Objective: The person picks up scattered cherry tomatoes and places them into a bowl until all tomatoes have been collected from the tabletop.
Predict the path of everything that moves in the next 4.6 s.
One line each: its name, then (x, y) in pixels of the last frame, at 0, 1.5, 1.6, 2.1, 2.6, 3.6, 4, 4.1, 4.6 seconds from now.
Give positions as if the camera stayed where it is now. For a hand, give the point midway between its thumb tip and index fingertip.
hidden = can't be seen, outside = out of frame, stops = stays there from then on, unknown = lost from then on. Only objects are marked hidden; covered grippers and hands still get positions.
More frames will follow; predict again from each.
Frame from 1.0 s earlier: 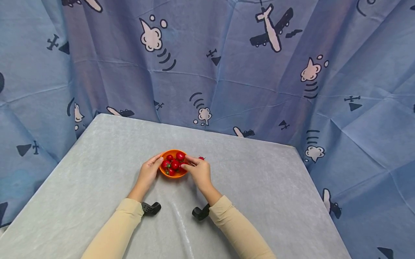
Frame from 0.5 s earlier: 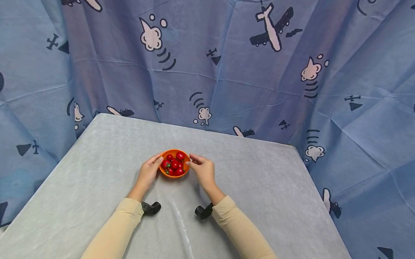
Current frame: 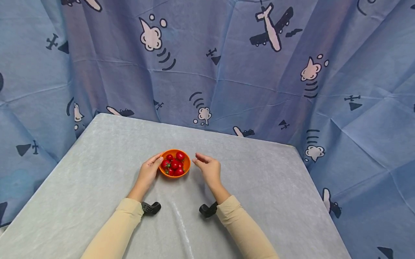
right hand: (202, 156) (212, 154) (212, 155) (210, 156) (207, 157) (206, 159) (206, 158) (205, 158) (203, 156)

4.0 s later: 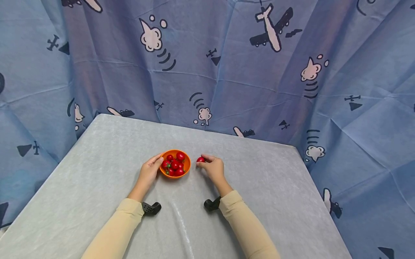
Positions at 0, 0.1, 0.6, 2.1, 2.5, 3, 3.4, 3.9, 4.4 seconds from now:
red cherry tomato: (201, 160) (201, 160) (197, 158) (188, 159) (186, 160) (184, 161) stops
right hand: (206, 159) (206, 158) (203, 157) (192, 158) (191, 158) (189, 159) (189, 159) (189, 160) (196, 156)

